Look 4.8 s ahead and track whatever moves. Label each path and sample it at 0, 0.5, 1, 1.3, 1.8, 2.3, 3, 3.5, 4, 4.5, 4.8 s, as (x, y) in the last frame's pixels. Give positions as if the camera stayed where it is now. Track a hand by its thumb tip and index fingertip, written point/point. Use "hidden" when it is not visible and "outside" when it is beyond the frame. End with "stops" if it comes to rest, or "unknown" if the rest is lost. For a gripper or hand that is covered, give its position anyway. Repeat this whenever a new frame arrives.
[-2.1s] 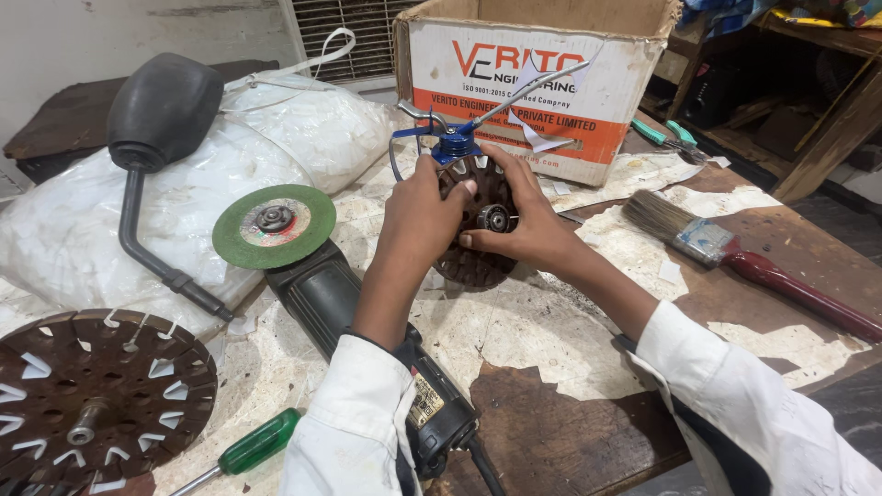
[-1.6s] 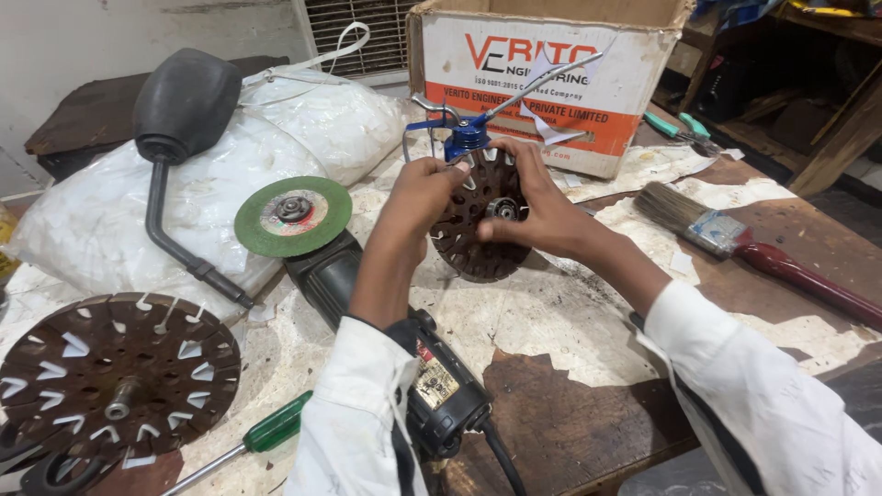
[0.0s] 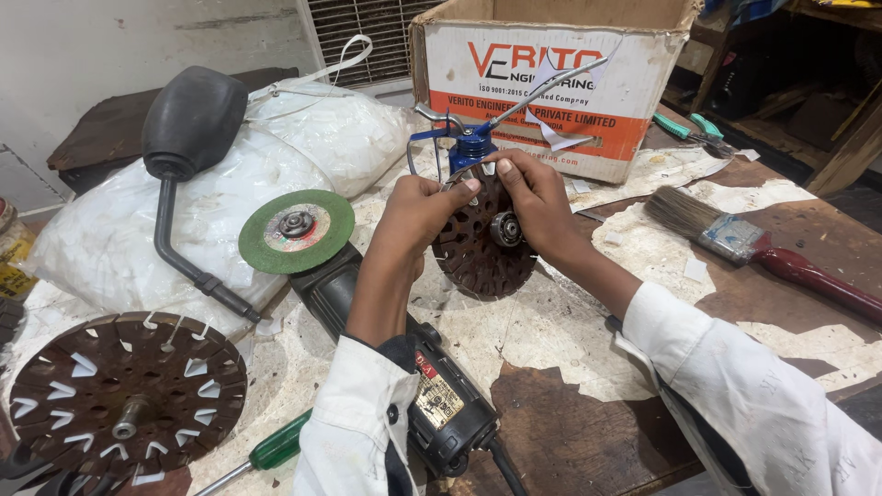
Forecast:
round slotted metal fan stator with bearing: (487, 231) (487, 231) (487, 229) (501, 218) (541, 201) (537, 205) (458, 218) stops
small white insulation paper piece: hidden hidden hidden hidden hidden hidden (542, 225) (542, 225) (539, 228) (564, 214) (562, 215)
left hand: (485, 179)/(472, 203) (482, 195)/(469, 207) (450, 163)/(458, 199) (404, 229)/(403, 218) (415, 216)/(414, 212) (494, 182)/(475, 184) (411, 181)/(403, 177) (414, 190)/(408, 158) (412, 174)/(408, 160) stops
right hand: (502, 162)/(487, 164) (499, 157)/(485, 160) (498, 151)/(477, 163) (513, 135)/(503, 157) (579, 106)/(556, 135) (594, 197)/(570, 172) (583, 206)/(592, 184) (542, 209)/(531, 198) (552, 229)/(551, 223) (572, 198)/(571, 199) (570, 198)/(561, 199)

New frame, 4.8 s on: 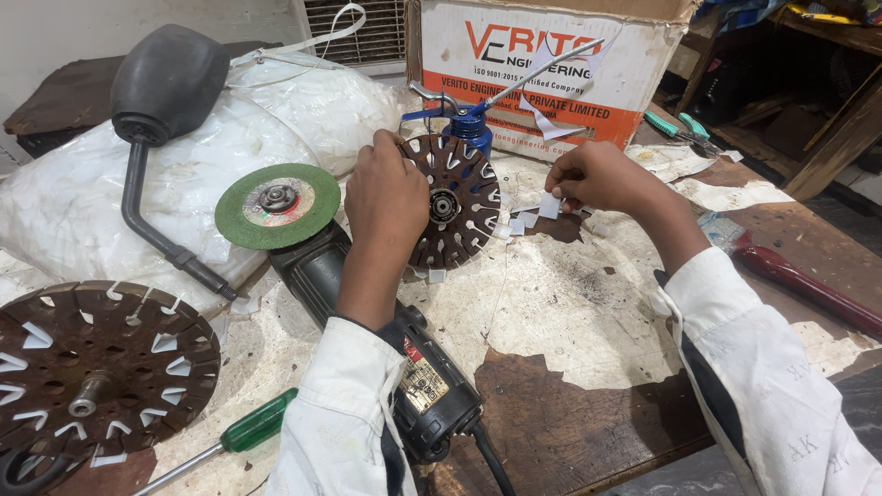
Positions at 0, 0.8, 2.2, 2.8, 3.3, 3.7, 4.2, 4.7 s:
round slotted metal fan stator with bearing: (441, 204) (443, 202) (479, 196) (478, 208) (471, 212) (471, 207) (467, 201) (476, 202)
small white insulation paper piece: (549, 207) (524, 219) (525, 150) (468, 163) (465, 158) (456, 166) (507, 136) (475, 162)
left hand: (404, 162)/(395, 146) (406, 161)/(396, 161) (434, 179)/(427, 128) (459, 162)/(449, 156) (456, 155)/(447, 148) (451, 162)/(448, 154) (443, 175)/(422, 168) (468, 178)/(444, 167)
right hand: (557, 191)/(549, 191) (538, 222)/(521, 209) (529, 147)/(528, 144) (480, 161)/(479, 154) (471, 177)/(471, 129) (471, 186)/(469, 160) (514, 131)/(511, 119) (486, 165)/(483, 152)

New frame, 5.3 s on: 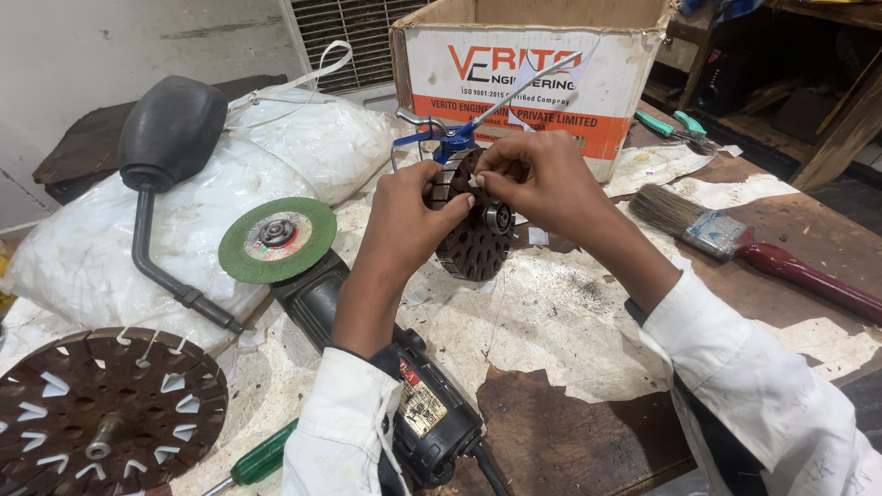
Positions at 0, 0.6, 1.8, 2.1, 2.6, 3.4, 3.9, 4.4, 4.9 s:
round slotted metal fan stator with bearing: (475, 220) (480, 220) (502, 218) (478, 211) (471, 212) (482, 219) (485, 222) stops
small white insulation paper piece: (474, 180) (474, 176) (527, 183) (520, 154) (493, 161) (490, 163) (485, 173) (487, 176) (493, 192)
left hand: (466, 200)/(447, 186) (484, 195)/(466, 182) (492, 201)/(489, 160) (452, 191)/(438, 164) (442, 199)/(425, 162) (478, 193)/(469, 167) (459, 189)/(459, 167) (498, 182)/(470, 166) (487, 180)/(472, 170)
right hand: (487, 179)/(484, 171) (485, 174)/(484, 164) (532, 177)/(531, 177) (528, 154)/(527, 149) (502, 160)/(500, 156) (499, 159)/(497, 153) (477, 215)/(500, 114) (475, 216)/(481, 146) (468, 222)/(476, 163)

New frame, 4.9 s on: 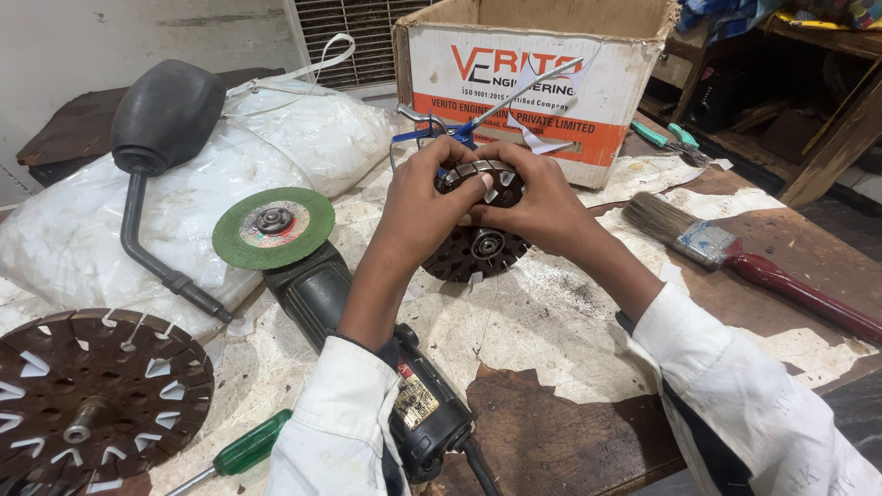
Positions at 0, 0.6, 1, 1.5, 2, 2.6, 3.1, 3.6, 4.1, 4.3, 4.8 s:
small white insulation paper piece: (489, 193) (493, 191) (493, 182) (486, 184) (489, 179) (489, 180) (489, 186) (485, 183) (473, 175) (470, 178) (454, 176)
left hand: (484, 180)/(469, 171) (485, 180)/(473, 167) (467, 153)/(481, 165) (454, 159)/(463, 164) (461, 166)/(466, 172) (462, 166)/(468, 172) (464, 167)/(470, 175) (463, 172)/(468, 187) (472, 161)/(459, 165) (460, 163)/(445, 161) (440, 155)/(432, 158)
right hand: (463, 222)/(474, 163) (472, 220)/(478, 161) (493, 199)/(472, 159) (496, 175)/(463, 152) (496, 175)/(463, 154) (493, 176)/(466, 155) (497, 177)/(472, 164) (489, 189)/(466, 166) (471, 197)/(468, 148) (468, 197)/(467, 145) (497, 146)/(469, 145)

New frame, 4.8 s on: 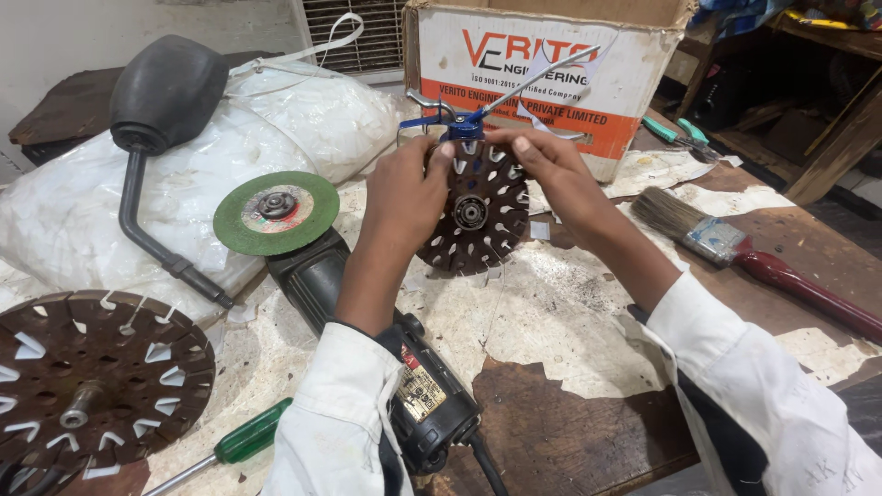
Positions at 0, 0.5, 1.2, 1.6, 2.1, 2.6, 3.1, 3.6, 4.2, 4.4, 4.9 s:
small white insulation paper square: hidden hidden hidden (559, 167) (557, 139) (556, 103) (517, 139) (484, 171) (477, 170) (477, 173) (507, 154)
left hand: (446, 144)/(438, 146) (426, 146)/(418, 164) (438, 156)/(421, 171) (447, 174)/(426, 166) (443, 177)/(420, 167) (439, 172)/(426, 162) (473, 149)/(466, 151) (463, 164)/(465, 136) (465, 168)/(461, 159) (465, 169)/(458, 158) (448, 174)/(429, 136)
right hand: (506, 136)/(477, 134) (597, 148)/(607, 141) (596, 128)/(633, 113) (600, 131)/(602, 130) (555, 179)/(560, 178) (571, 96)/(554, 72) (484, 192)/(479, 180) (493, 188)/(479, 168) (473, 198)/(478, 140) (480, 196)/(480, 150) (511, 157)/(509, 147)

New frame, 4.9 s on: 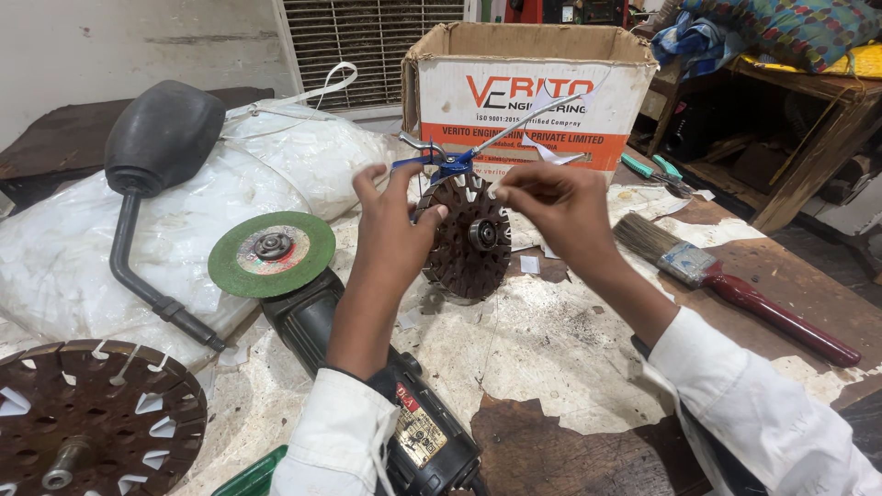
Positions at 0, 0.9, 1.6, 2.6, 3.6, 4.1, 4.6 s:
round slotted metal fan stator with bearing: (467, 237) (483, 239) (484, 241) (473, 245) (479, 246) stops
small white insulation paper square: (495, 190) (489, 195) (491, 200) hidden (485, 211) stops
left hand: (439, 209)/(419, 173) (483, 225)/(473, 191) (492, 235)/(485, 197) (495, 210)/(458, 197) (461, 184)/(471, 201) (465, 193)/(476, 201) (468, 198)/(475, 210)
right hand: (499, 193)/(497, 183) (499, 200)/(500, 189) (501, 199)/(497, 189) (468, 257)/(475, 174) (478, 252)/(471, 188) (495, 212)/(472, 192) (499, 212)/(477, 193)

